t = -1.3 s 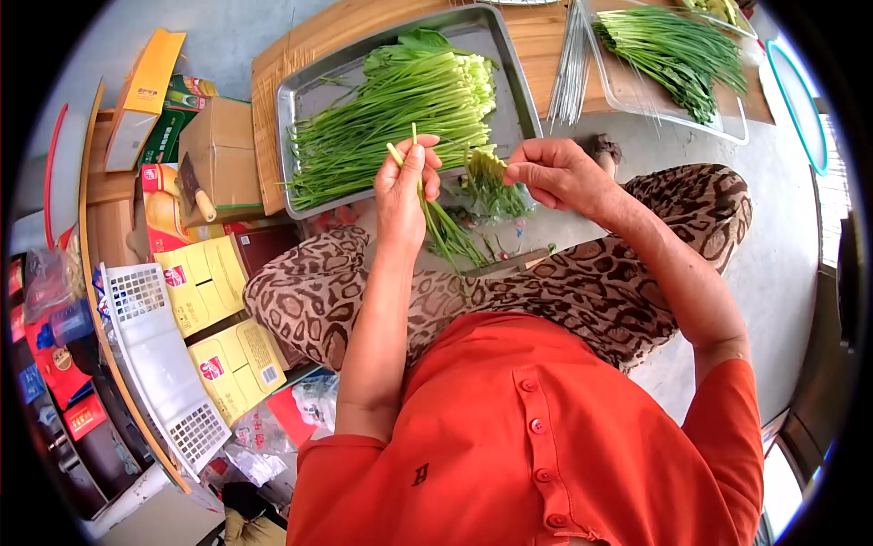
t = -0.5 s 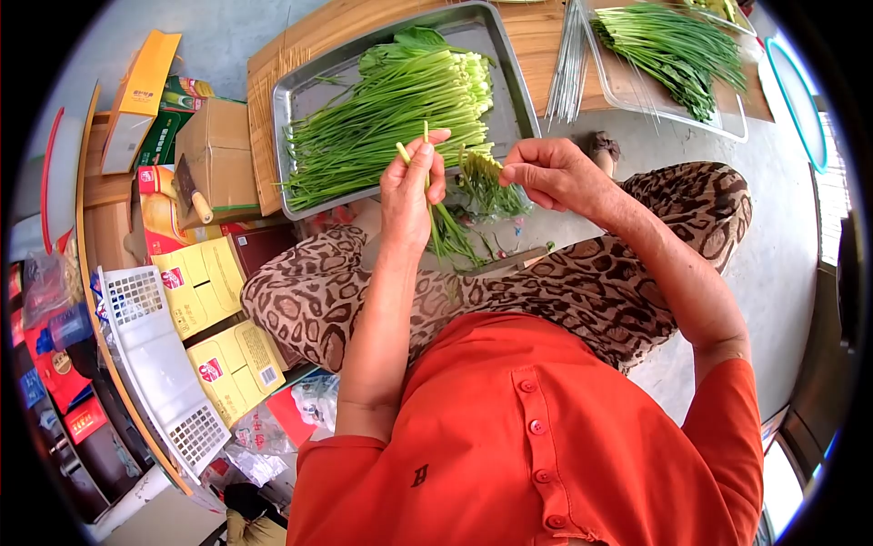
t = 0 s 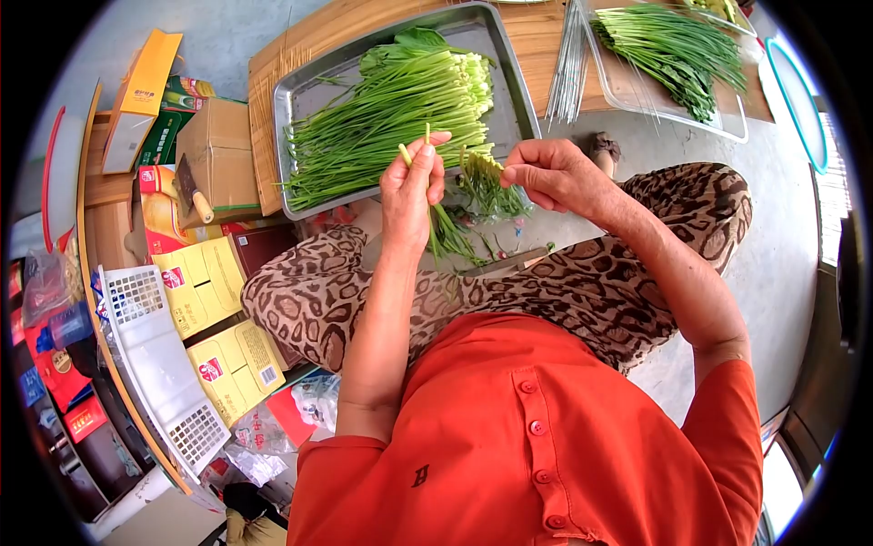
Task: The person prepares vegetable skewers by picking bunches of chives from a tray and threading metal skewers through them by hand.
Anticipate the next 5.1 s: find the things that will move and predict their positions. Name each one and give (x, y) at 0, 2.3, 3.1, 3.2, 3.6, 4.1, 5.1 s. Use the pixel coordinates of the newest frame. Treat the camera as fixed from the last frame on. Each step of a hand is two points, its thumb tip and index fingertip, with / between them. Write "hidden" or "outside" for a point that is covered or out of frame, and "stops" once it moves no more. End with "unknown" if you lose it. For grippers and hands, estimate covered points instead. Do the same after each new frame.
metal skewer threaded with chives: hidden hidden hidden (479, 168) (477, 173) (479, 200) (482, 193)
small bunch of green chives: hidden (430, 200) (431, 204) (432, 206) (440, 215) hidden hidden

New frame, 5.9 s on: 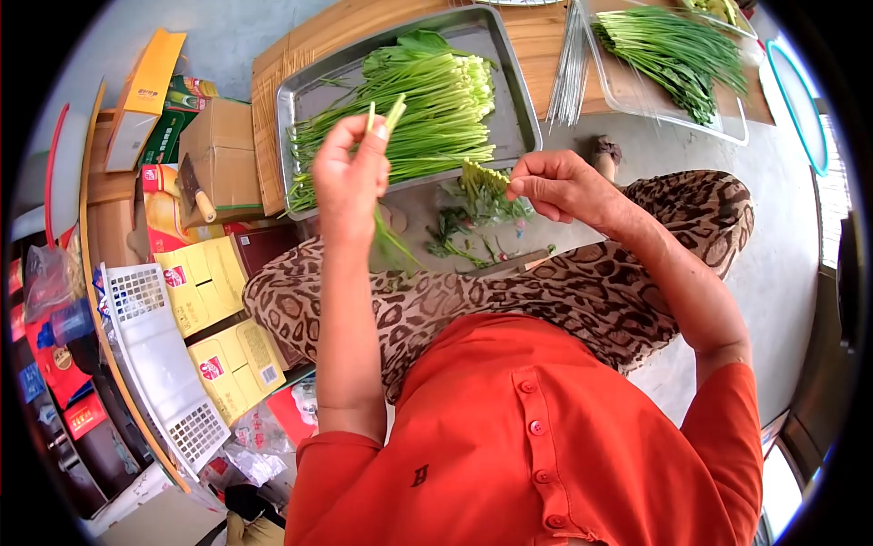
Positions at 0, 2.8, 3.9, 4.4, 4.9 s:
small bunch of green chives: (374, 188) (449, 212) (446, 213) stops
left hand: (379, 126)/(382, 124) (440, 155)/(444, 154) (429, 151)/(443, 145) stops

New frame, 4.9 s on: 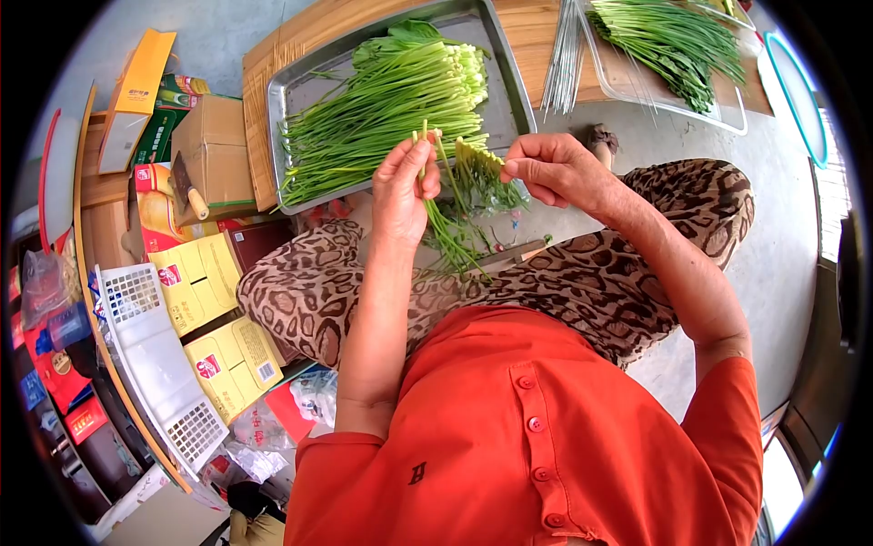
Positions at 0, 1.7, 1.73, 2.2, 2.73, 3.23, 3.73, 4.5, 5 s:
left hand: (420, 144)/(433, 135) (419, 139)/(426, 135) (420, 138)/(427, 137) (420, 139)/(431, 134) (422, 140)/(433, 137) (424, 144)/(433, 141) (440, 149)/(447, 143) (423, 140)/(439, 128) (428, 141)/(444, 130)

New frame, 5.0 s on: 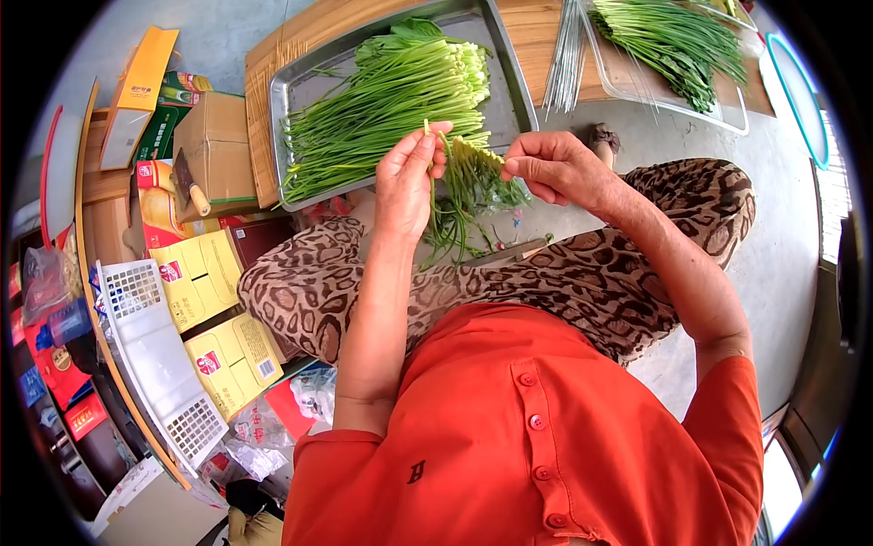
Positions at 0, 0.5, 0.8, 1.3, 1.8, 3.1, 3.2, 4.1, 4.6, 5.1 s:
metal skewer threaded with chives: (475, 153) (474, 153) (473, 154) (473, 152) (471, 154) (478, 160) (478, 160) (484, 162) (485, 161) (483, 169)
left hand: (430, 137)/(446, 126) (431, 138)/(448, 127) (435, 141)/(450, 131) (439, 144)/(449, 130) (441, 145)/(449, 137) (489, 171)/(487, 158) (493, 173)/(492, 159) (493, 173)/(497, 164) (495, 173)/(495, 162) (481, 181)/(485, 170)
right hand: (509, 163)/(511, 182) (508, 163)/(512, 181) (510, 162)/(512, 182) (510, 160)/(511, 181) (510, 164)/(512, 185) (518, 168)/(521, 172) (518, 169)/(523, 171) (528, 169)/(533, 172) (527, 168)/(533, 173) (524, 178)/(530, 181)

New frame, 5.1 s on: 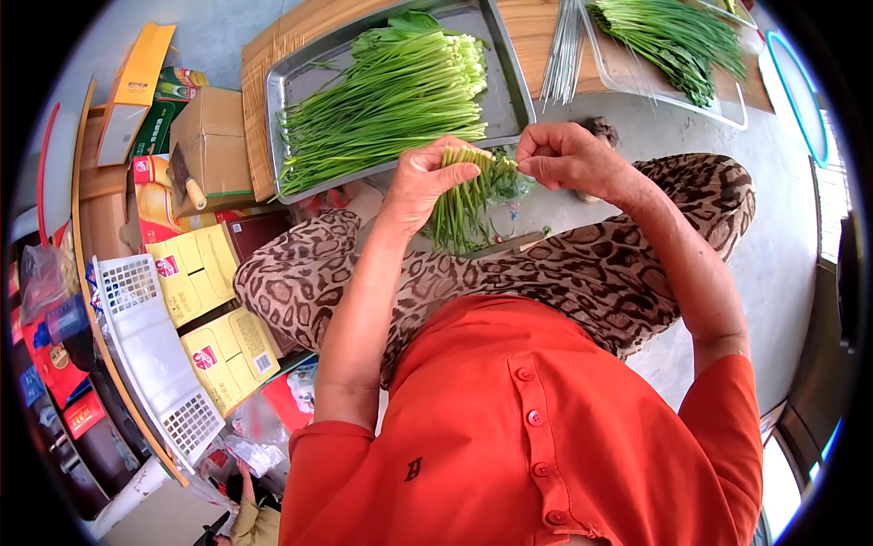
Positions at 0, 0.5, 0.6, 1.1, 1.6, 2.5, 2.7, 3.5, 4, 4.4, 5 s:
metal skewer threaded with chives: (479, 158) (491, 174) (493, 184) (494, 190) (490, 181) (490, 124) stops
small bunch of green chives: hidden hidden hidden hidden (305, 98) (429, 167) (432, 166) (431, 168) (435, 173) (407, 144) (427, 157)
left hand: (477, 171)/(481, 160) (430, 173)/(436, 155) (423, 159)/(426, 148) (445, 121)/(444, 109) (318, 69)/(310, 61) (425, 106)/(430, 101) (427, 106)/(433, 98) (424, 107)/(428, 99) (444, 115)/(443, 108) (417, 108)/(419, 98) (421, 107)/(430, 102)
right hand: (521, 167)/(526, 170) (537, 180)/(543, 181) (537, 187)/(543, 187) (538, 191)/(543, 192) (536, 180)/(540, 184) (534, 139)/(519, 130) (533, 138)/(519, 130) unknown

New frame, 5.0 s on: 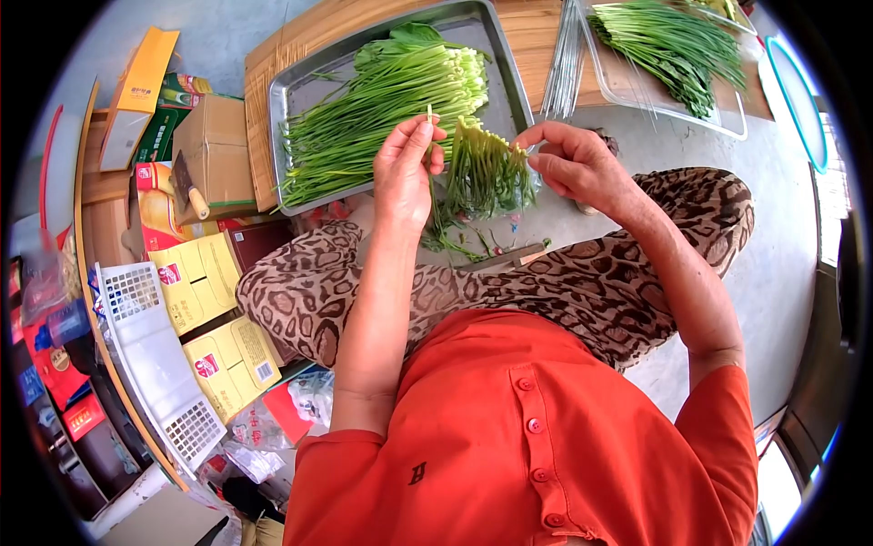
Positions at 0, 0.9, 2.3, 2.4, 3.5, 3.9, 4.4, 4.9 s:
metal skewer threaded with chives: (490, 142) (488, 143) (489, 193) (490, 192) (488, 178) (487, 161) (490, 149) (490, 148)
small bunch of green chives: hidden hidden hidden hidden (349, 122) (334, 127) (435, 189) (436, 186)
left hand: (424, 125)/(433, 119) (427, 125)/(432, 119) (442, 142)/(440, 135) (449, 142)/(446, 137) (378, 93)/(378, 86) (349, 90)/(351, 79) (427, 131)/(434, 122) (423, 130)/(432, 119)
right hand: (534, 160)/(521, 157) (533, 162)/(520, 159) (532, 198)/(515, 191) (533, 199)/(516, 191) (533, 189)/(521, 183) (536, 178)/(521, 172) (539, 164)/(524, 159) (538, 164)/(523, 157)

